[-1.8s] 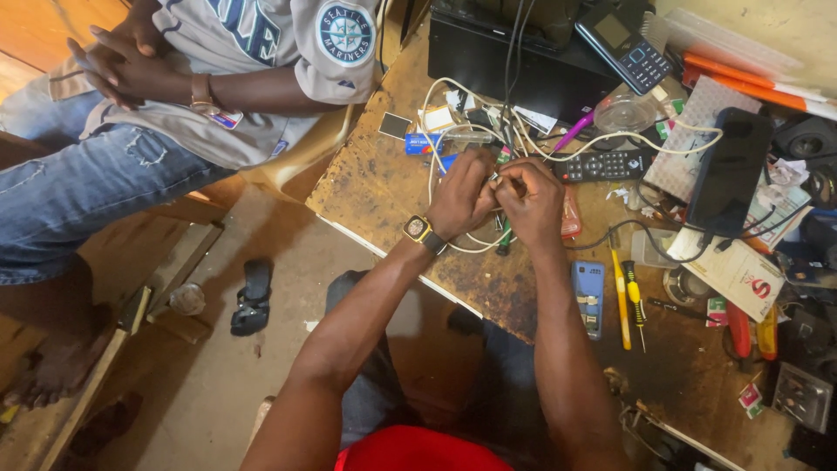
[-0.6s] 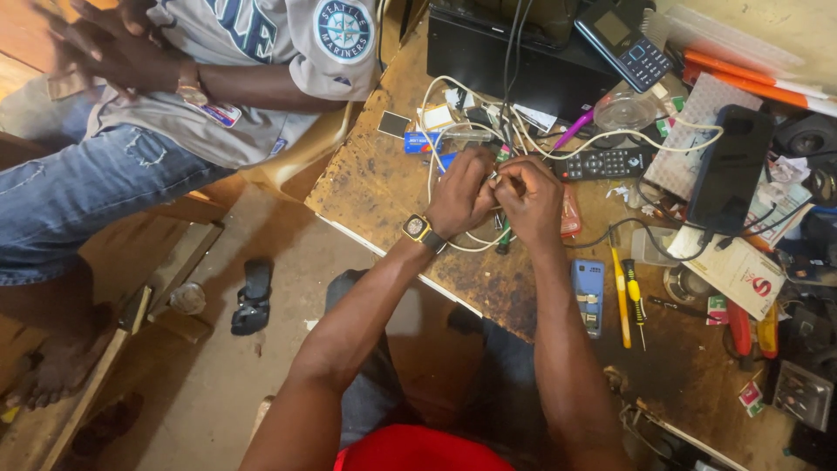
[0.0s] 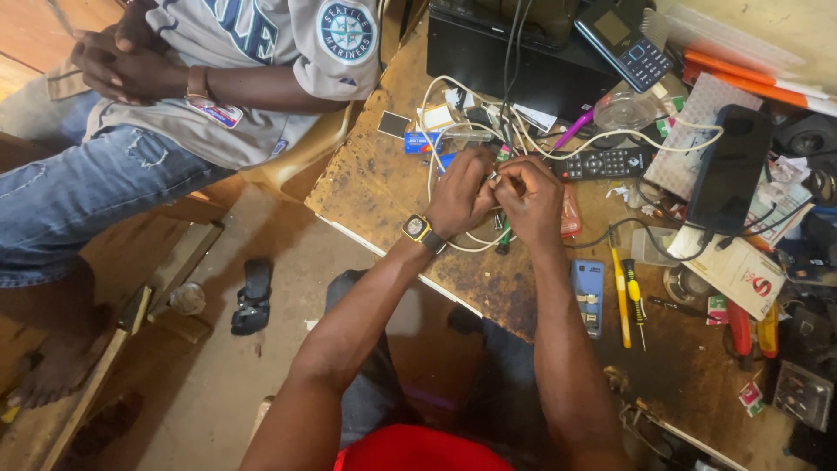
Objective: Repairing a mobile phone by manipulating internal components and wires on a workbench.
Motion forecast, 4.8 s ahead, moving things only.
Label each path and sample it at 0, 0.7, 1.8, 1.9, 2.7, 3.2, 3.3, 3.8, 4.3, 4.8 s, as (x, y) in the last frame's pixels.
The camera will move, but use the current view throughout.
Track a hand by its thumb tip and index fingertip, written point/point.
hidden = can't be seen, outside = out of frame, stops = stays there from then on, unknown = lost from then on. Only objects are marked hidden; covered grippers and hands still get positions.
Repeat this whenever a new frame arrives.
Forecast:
left hand: (491, 180)/(491, 174) (493, 179)/(492, 172) (491, 180)/(491, 173) (492, 180)/(491, 174) (492, 179)/(492, 173) (492, 179)/(491, 173) (491, 178)/(491, 172) (492, 179)/(491, 174) (494, 180)/(491, 174) (475, 166)/(486, 161)

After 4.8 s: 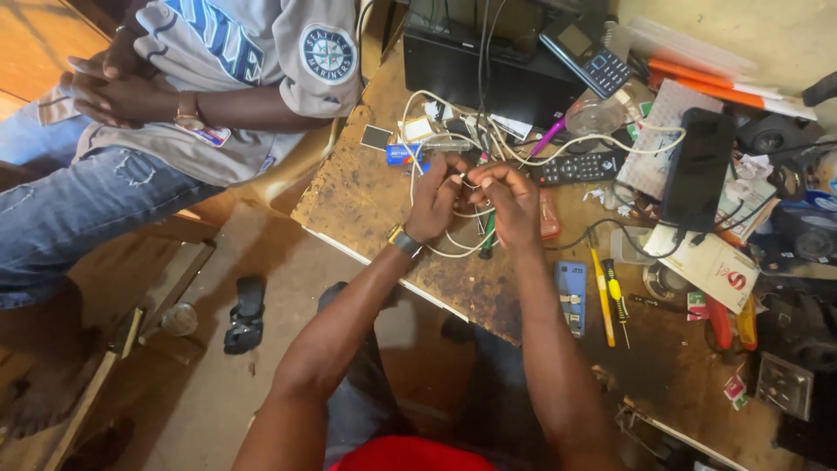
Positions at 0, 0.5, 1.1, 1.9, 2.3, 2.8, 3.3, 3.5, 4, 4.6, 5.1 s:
left hand: (454, 173)/(464, 168) (451, 173)/(462, 164) (459, 177)/(462, 163) (464, 182)/(465, 169) (464, 182)/(466, 168) (463, 182)/(465, 167) (463, 184)/(465, 170) stops

